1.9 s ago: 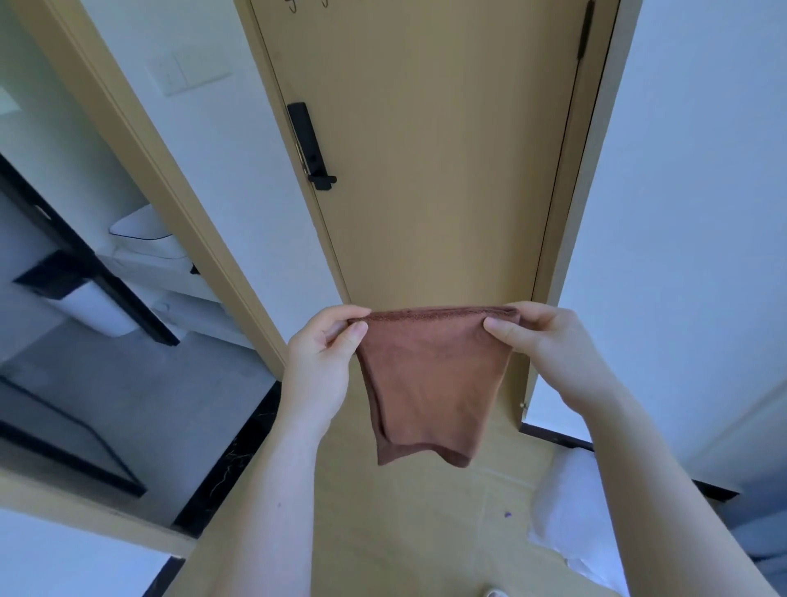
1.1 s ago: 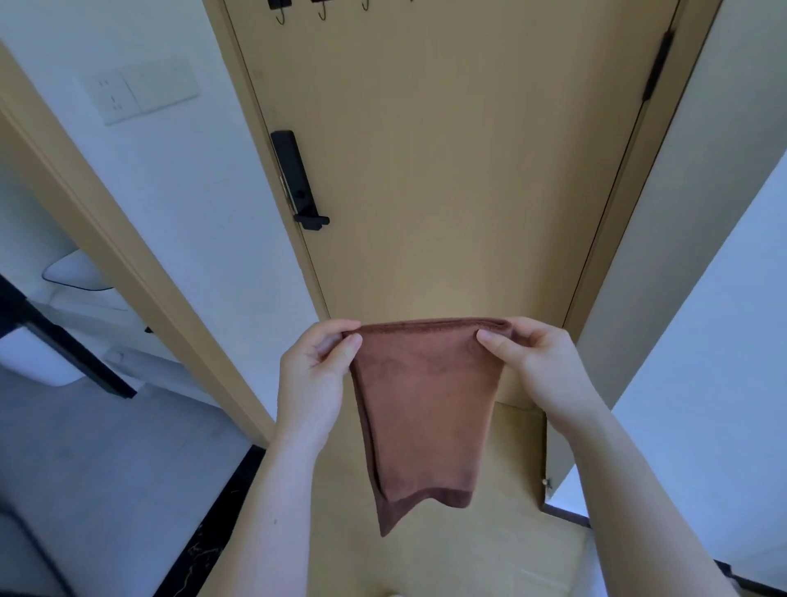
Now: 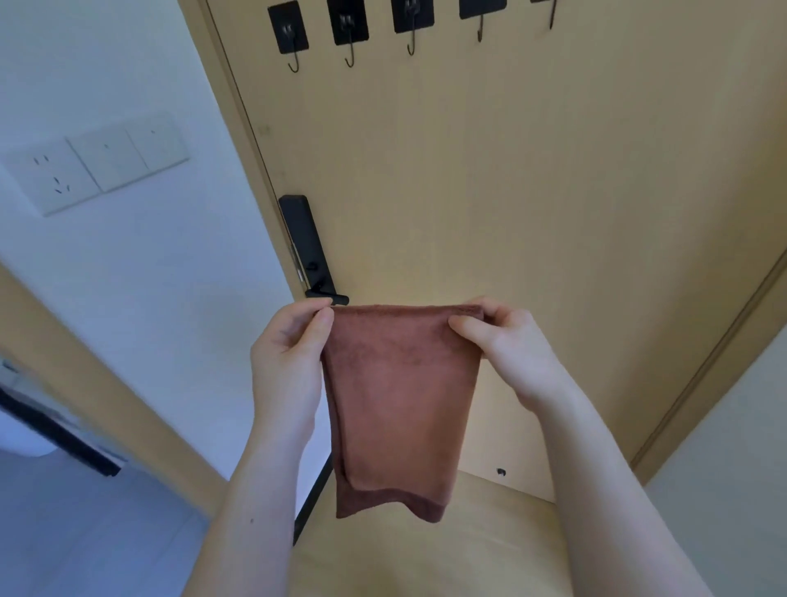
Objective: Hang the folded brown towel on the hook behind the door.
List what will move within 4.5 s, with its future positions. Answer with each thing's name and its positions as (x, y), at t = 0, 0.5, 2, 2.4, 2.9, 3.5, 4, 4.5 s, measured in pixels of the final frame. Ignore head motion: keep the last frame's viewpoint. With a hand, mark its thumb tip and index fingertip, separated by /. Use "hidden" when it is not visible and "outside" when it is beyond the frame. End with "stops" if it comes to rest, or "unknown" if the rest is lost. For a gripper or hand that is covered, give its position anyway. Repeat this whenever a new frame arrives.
brown towel: (398, 404) (389, 306) (282, 120) (282, 112) (278, 109) (286, 122) (287, 134) (285, 142)
left hand: (325, 313)/(333, 301) (321, 260)/(328, 250) (292, 78)/(295, 63) (295, 73)/(293, 57) (285, 50)/(281, 42) (281, 51)/(281, 48) (287, 67)/(299, 63) (288, 74)/(302, 64)
right hand: (454, 319)/(449, 326) (424, 256)/(421, 259) (298, 72)/(283, 58) (295, 67)/(291, 55) (296, 43)/(293, 71) (299, 37)/(300, 45) (306, 65)/(306, 61) (303, 90)/(301, 83)

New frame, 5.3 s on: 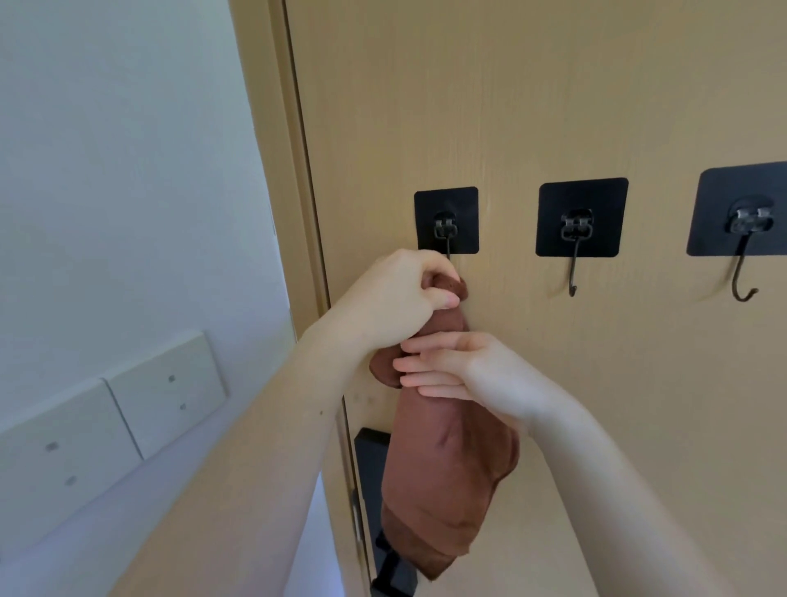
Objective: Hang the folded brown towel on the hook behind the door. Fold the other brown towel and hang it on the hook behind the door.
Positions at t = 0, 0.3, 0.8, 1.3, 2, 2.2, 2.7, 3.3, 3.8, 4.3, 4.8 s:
brown towel: (440, 428) (436, 440) (443, 417) (449, 419) (451, 456) (451, 456) hidden hidden hidden hidden hidden
left hand: (454, 293)/(461, 286) (458, 293)/(461, 277) (453, 297)/(458, 277) (454, 289)/(453, 267) (620, 486)/(636, 490) outside unknown
right hand: (419, 352)/(401, 345) (409, 390)/(397, 372) (417, 472)/(404, 443) (414, 487)/(403, 466) outside/(546, 588) outside unknown

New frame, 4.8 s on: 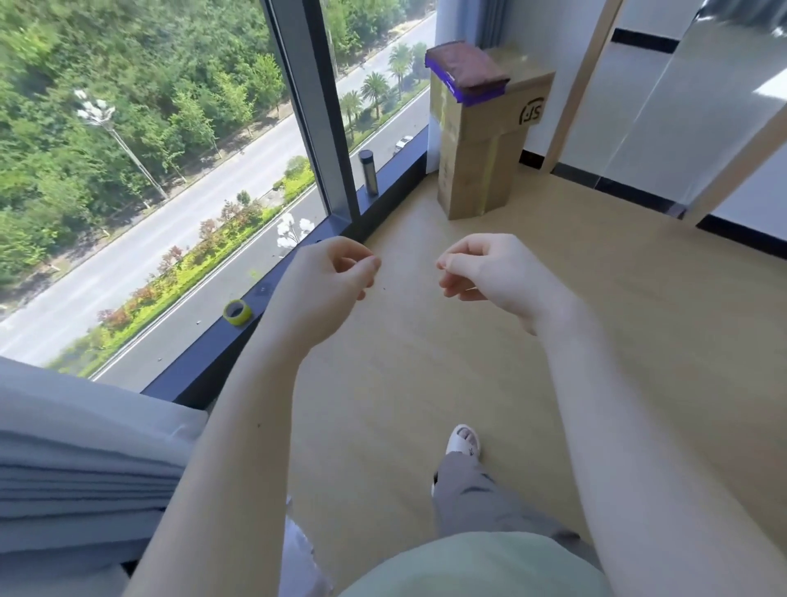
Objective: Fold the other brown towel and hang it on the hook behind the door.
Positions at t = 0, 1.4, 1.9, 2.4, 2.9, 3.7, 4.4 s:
left hand: (374, 252)/(379, 259) (464, 22)/(467, 28) (476, 12)/(478, 17) outside outside (478, 1)/(479, 4) (457, 35)/(456, 37)
right hand: (450, 262)/(441, 270) (492, 39)/(487, 43) (506, 25)/(500, 28) outside outside outside/(487, 1) (469, 28)/(468, 31)

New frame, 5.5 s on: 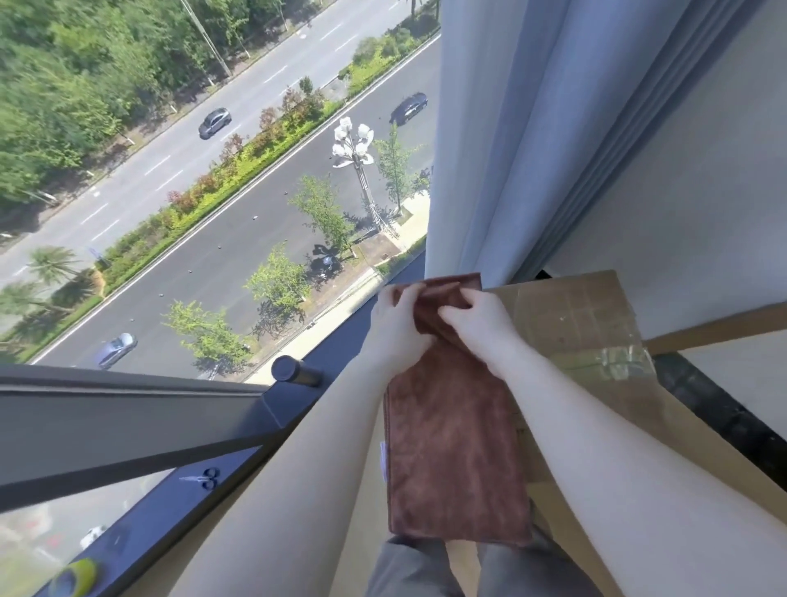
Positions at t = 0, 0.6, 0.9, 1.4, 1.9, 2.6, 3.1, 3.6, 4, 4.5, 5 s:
brown towel: (450, 416) (454, 430) (457, 455) (519, 568) outside hidden hidden hidden hidden hidden hidden
left hand: (429, 341)/(418, 292) (405, 334)/(401, 334) (415, 362)/(408, 346) (506, 473)/(475, 447) outside unknown
right hand: (442, 314)/(433, 308) (468, 302)/(447, 299) (496, 327)/(472, 329) (590, 427)/(581, 444) outside unknown

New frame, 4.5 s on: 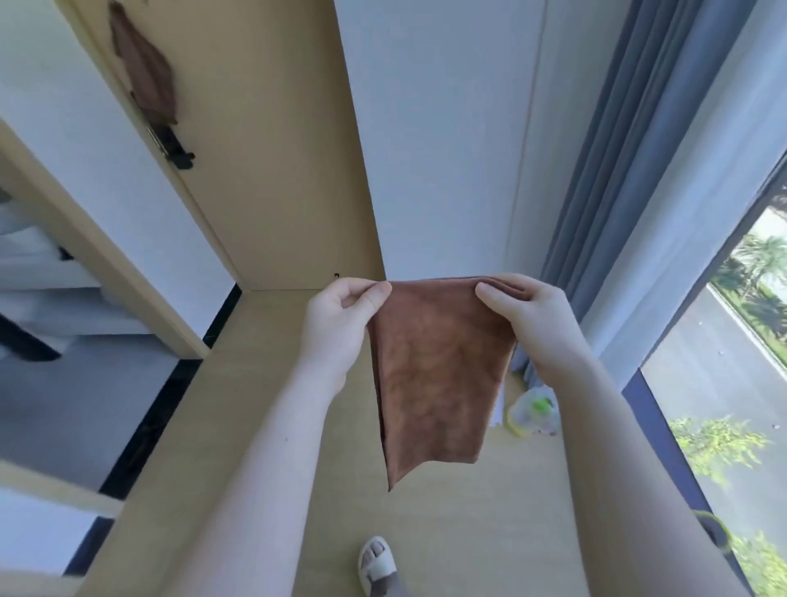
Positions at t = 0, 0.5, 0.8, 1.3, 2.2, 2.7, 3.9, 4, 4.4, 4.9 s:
brown towel: (437, 369) (325, 267) (278, 249) (248, 206) (230, 173) (199, 146) (184, 79) (182, 79) (169, 63) (152, 47)
left hand: (386, 284)/(387, 289) (276, 220)/(275, 224) (231, 203)/(230, 205) (200, 168)/(199, 168) (194, 145)/(191, 145) (167, 129)/(170, 125) (170, 63)/(172, 56) (169, 59)/(171, 53) (159, 44)/(163, 36) (153, 23)/(153, 24)
right hand: (481, 289)/(472, 283) (357, 215)/(350, 209) (307, 195)/(299, 190) (267, 155)/(263, 149) (247, 138)/(245, 143) (216, 120)/(213, 120) (178, 54)/(175, 51) (177, 53)/(174, 50) (166, 36)/(161, 31) (153, 21)/(150, 22)

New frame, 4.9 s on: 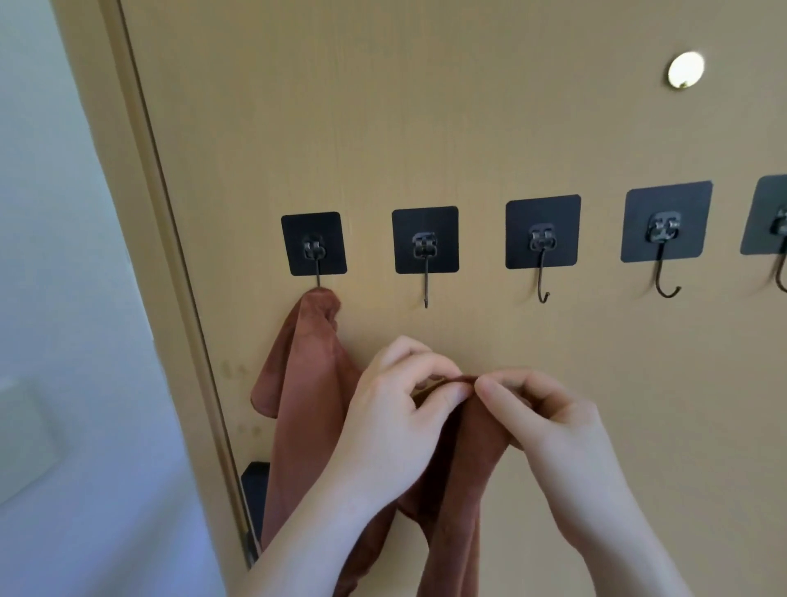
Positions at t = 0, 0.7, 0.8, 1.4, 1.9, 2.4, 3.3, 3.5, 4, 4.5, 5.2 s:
brown towel: (457, 492) (450, 403) (437, 399) (433, 406) (417, 415) (429, 413) (424, 424) (427, 428) (424, 440) (425, 446) (422, 424)
left hand: (463, 382)/(467, 388) (403, 290)/(402, 295) (395, 278)/(392, 283) (408, 293)/(411, 287) (410, 296)/(426, 289) (434, 310)/(429, 287) (437, 305)/(442, 297) (437, 303)/(442, 298) (444, 308)/(451, 298) (442, 309)/(452, 305) (438, 308)/(449, 303)
right hand: (476, 386)/(472, 391) (465, 310)/(497, 339) (459, 296)/(481, 324) (441, 281)/(452, 281) (441, 293)/(445, 287) (457, 275)/(461, 274) (457, 301)/(446, 297) (456, 329)/(453, 324) (480, 349)/(455, 346) (425, 388)/(402, 391) (392, 470)/(373, 442)

